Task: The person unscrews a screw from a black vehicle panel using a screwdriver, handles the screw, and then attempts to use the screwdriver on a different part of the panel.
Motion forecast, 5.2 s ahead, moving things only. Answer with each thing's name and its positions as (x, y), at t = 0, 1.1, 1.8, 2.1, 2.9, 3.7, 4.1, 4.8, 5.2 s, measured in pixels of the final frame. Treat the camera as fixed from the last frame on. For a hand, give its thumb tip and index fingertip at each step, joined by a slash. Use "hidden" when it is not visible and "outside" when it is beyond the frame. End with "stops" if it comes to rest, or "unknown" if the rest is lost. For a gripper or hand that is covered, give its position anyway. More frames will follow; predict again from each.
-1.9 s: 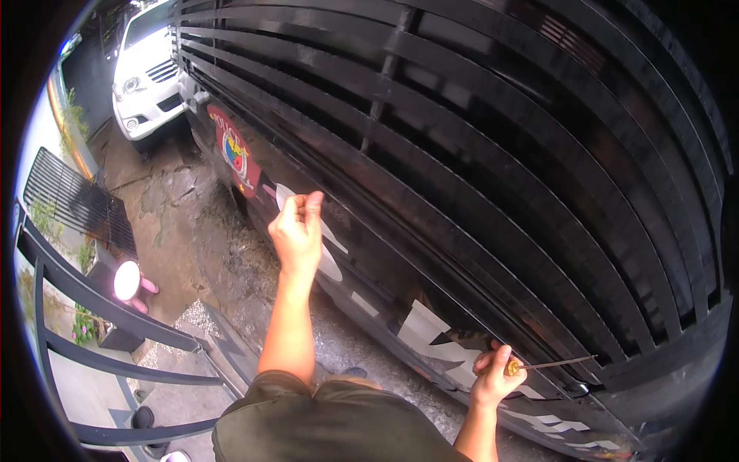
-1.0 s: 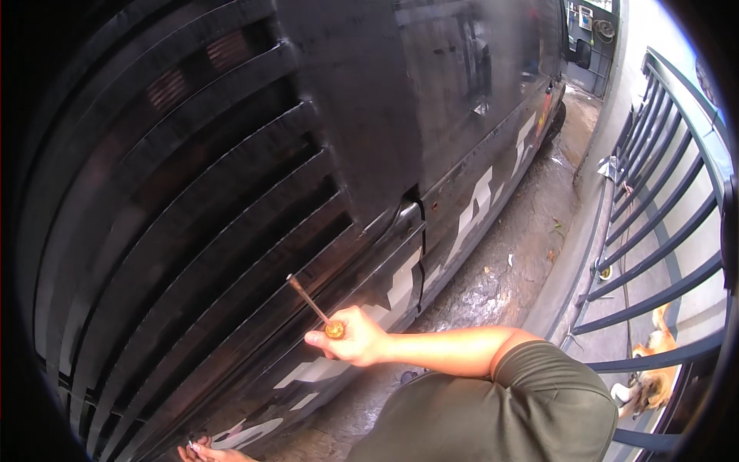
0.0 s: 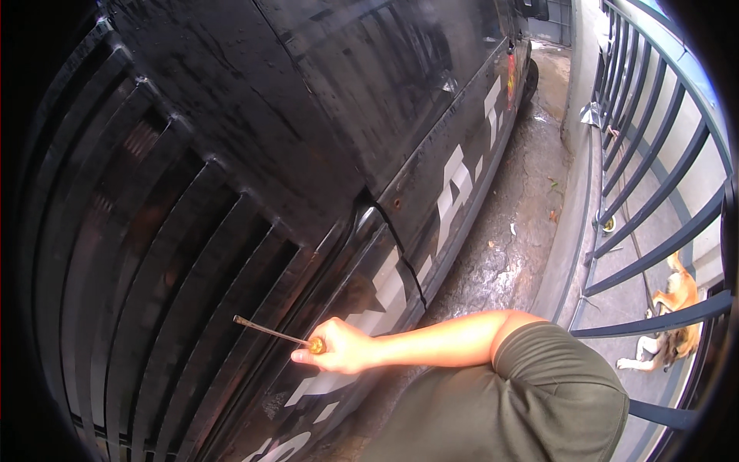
screwdriver with amber handle: (286, 337) (294, 335) (339, 289) (336, 289) (338, 285) (341, 284) (341, 288) (336, 315) (311, 326)
small silver screw: hidden hidden outside outside (234, 460) (234, 460) (233, 461) outside hidden
left hand: outside outside outside outside outside outside (238, 461)/outside outside outside
right hand: (295, 359)/(323, 366) (300, 358)/(331, 365) (324, 332)/(333, 337) (323, 331)/(331, 334) (326, 326)/(331, 328) (329, 324)/(332, 324) (330, 323)/(330, 322) (318, 350)/(344, 357) (306, 355)/(333, 363)

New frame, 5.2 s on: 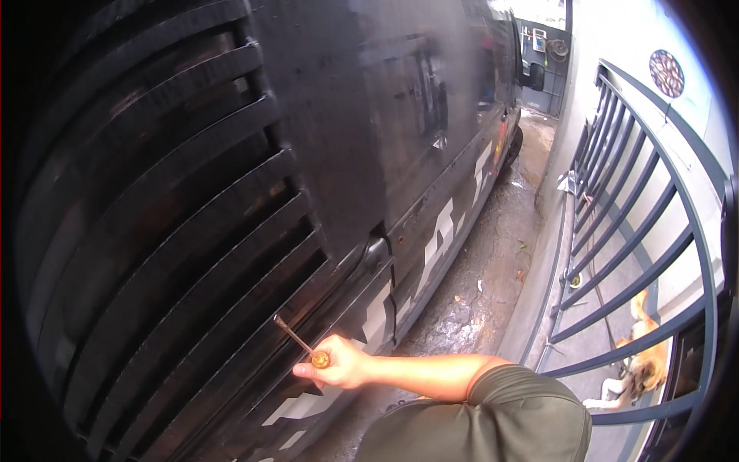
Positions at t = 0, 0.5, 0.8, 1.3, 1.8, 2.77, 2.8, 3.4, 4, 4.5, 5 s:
screwdriver with amber handle: (303, 344) (292, 348) (276, 349) (272, 358) (366, 382) (406, 336) (412, 331) (523, 302) (577, 308) (498, 321) (473, 326)
small silver screw: hidden hidden hidden hidden outside (386, 331) (399, 328) hidden hidden hidden hidden
left hand: outside outside outside outside outside (381, 331)/(359, 317) (394, 327)/(375, 313) (445, 318)/(445, 301) (428, 329)/(421, 325) (434, 353)/(428, 356) (435, 362)/(433, 371)
right hand: (295, 372)/(319, 383) (291, 373)/(312, 385) (284, 372)/(304, 384) (287, 376)/(308, 381) (362, 395)/(365, 394) (406, 344)/(413, 348) (411, 338)/(415, 345) (518, 298)/(516, 300) (571, 299)/(572, 302) (496, 318)/(494, 325) (475, 336)/(477, 340)

